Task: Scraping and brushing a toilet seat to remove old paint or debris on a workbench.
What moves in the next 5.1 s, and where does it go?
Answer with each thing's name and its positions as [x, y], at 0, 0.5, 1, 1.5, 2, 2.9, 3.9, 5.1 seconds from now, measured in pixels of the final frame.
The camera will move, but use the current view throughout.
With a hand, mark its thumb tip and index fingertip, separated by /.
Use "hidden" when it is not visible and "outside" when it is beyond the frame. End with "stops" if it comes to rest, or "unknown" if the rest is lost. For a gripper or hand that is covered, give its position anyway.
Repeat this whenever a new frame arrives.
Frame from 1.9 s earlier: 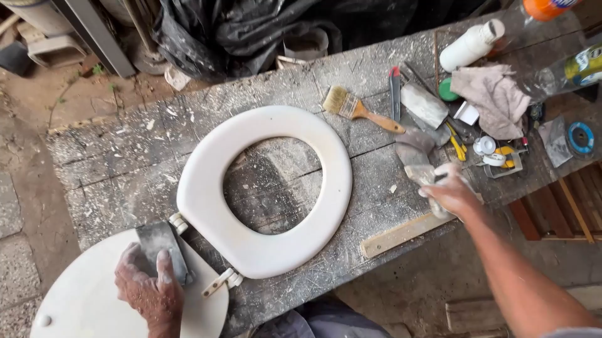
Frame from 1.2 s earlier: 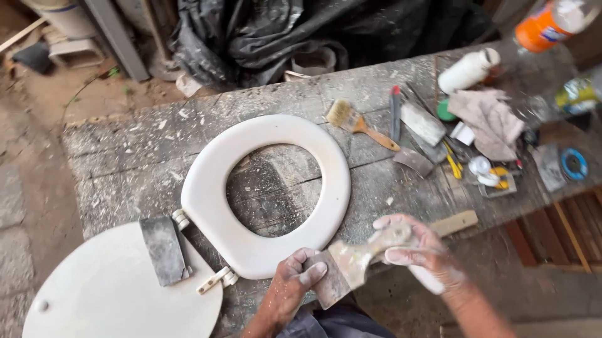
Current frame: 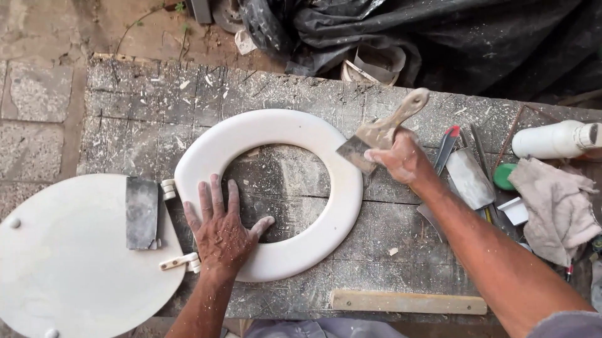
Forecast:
wide putty knife with wooden handle: [379, 132] [368, 139] [362, 142] [359, 144] [354, 168] [376, 160] [367, 153] [351, 126]
right hand: [360, 155]/[364, 135] [347, 153]/[354, 142] [342, 162]/[355, 154] [327, 172]/[329, 158] [324, 197]/[329, 177] [343, 180]/[355, 166] [350, 153]/[363, 143] [344, 149]/[353, 136]

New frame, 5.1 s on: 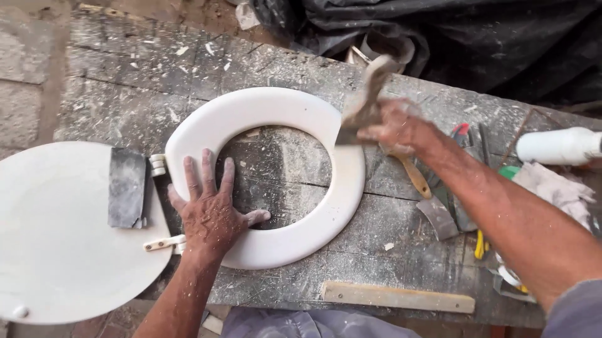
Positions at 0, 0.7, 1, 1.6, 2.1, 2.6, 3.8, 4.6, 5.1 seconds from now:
wide putty knife with wooden handle: [362, 113] [363, 116] [353, 107] [351, 105] [352, 103] [355, 94] [357, 95] [352, 119] [341, 114]
right hand: [353, 137]/[362, 124] [350, 128]/[359, 118] [336, 135]/[339, 126] [337, 128]/[348, 121] [347, 128]/[356, 125] [341, 121]/[346, 113] [340, 130]/[350, 125] [353, 139]/[355, 128] [350, 127]/[356, 124]

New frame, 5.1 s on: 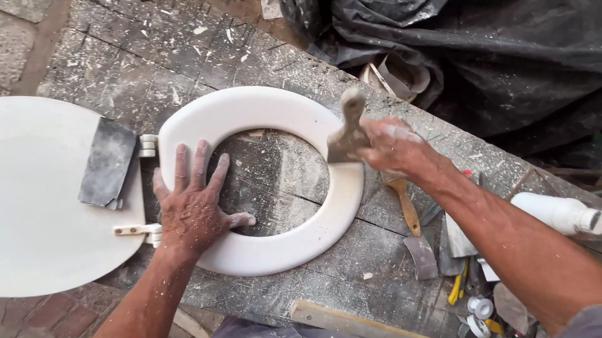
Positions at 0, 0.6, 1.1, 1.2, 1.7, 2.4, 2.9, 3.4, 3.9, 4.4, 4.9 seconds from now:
wide putty knife with wooden handle: [349, 136] [365, 135] [371, 150] [380, 136] [385, 136] [391, 139] [390, 138] [381, 143] [411, 146] [391, 171] [390, 149]
right hand: [356, 151]/[362, 150] [344, 158]/[359, 151] [359, 143]/[355, 136] [355, 156]/[351, 152] [369, 155]/[365, 152] [360, 178]/[367, 172] [383, 154]/[368, 142] [364, 164]/[350, 151] [381, 160]/[388, 142] [370, 182]/[371, 184] [370, 158]/[367, 167]

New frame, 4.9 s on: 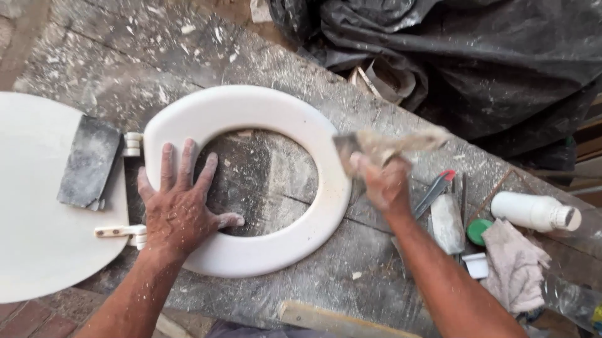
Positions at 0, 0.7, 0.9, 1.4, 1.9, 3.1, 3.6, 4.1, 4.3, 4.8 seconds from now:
wide putty knife with wooden handle: [379, 148] [365, 177] [375, 162] [397, 199] [383, 155] [378, 151] [375, 136] [369, 138] [371, 142] [377, 146]
left hand: [238, 223]/[213, 155] [238, 223]/[212, 156] [237, 224]/[212, 156] [240, 224]/[212, 155] [234, 210]/[202, 152] [292, 261]/[267, 197] [299, 266]/[269, 193] stops
right hand: [360, 157]/[357, 167] [341, 186]/[345, 175] [354, 173]/[363, 178] [375, 215]/[379, 187] [372, 173]/[370, 151] [353, 170]/[371, 144] [355, 157]/[373, 132] [357, 154]/[364, 137] [357, 164]/[363, 152] [362, 162]/[368, 151]

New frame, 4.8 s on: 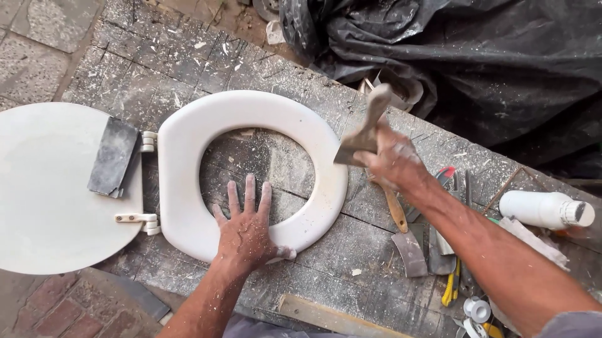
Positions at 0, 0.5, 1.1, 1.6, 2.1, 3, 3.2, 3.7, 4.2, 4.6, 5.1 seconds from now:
wide putty knife with wooden handle: [361, 137] [367, 144] [358, 166] [357, 180] [369, 154] [366, 173] [370, 162] [365, 169] [366, 170] [375, 167] [374, 164]
right hand: [348, 152]/[353, 142] [356, 159]/[370, 141] [336, 182]/[352, 164] [329, 199]/[353, 181] [333, 177]/[356, 149] [345, 183]/[373, 161] [339, 190]/[357, 168] [350, 186]/[363, 167] [339, 190]/[359, 169] [331, 193]/[353, 172] [339, 175]/[367, 153]

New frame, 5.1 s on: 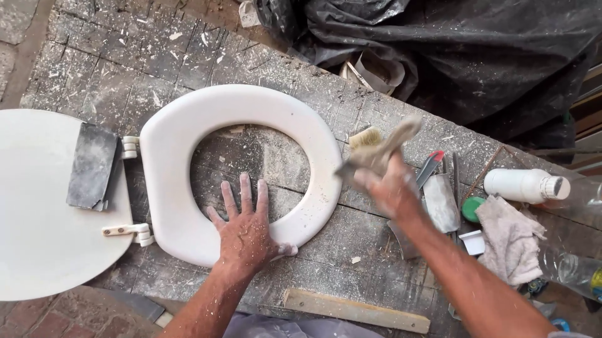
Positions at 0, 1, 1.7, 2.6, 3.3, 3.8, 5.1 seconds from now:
wide putty knife with wooden handle: [373, 157] [364, 135] [352, 155] [334, 137] [319, 134] [325, 133] [324, 124]
right hand: [339, 171]/[364, 146] [333, 149]/[350, 128] [319, 178]/[345, 156] [325, 160]/[329, 141] [307, 154]/[315, 138] [301, 149]/[315, 133] [306, 147]/[315, 121]

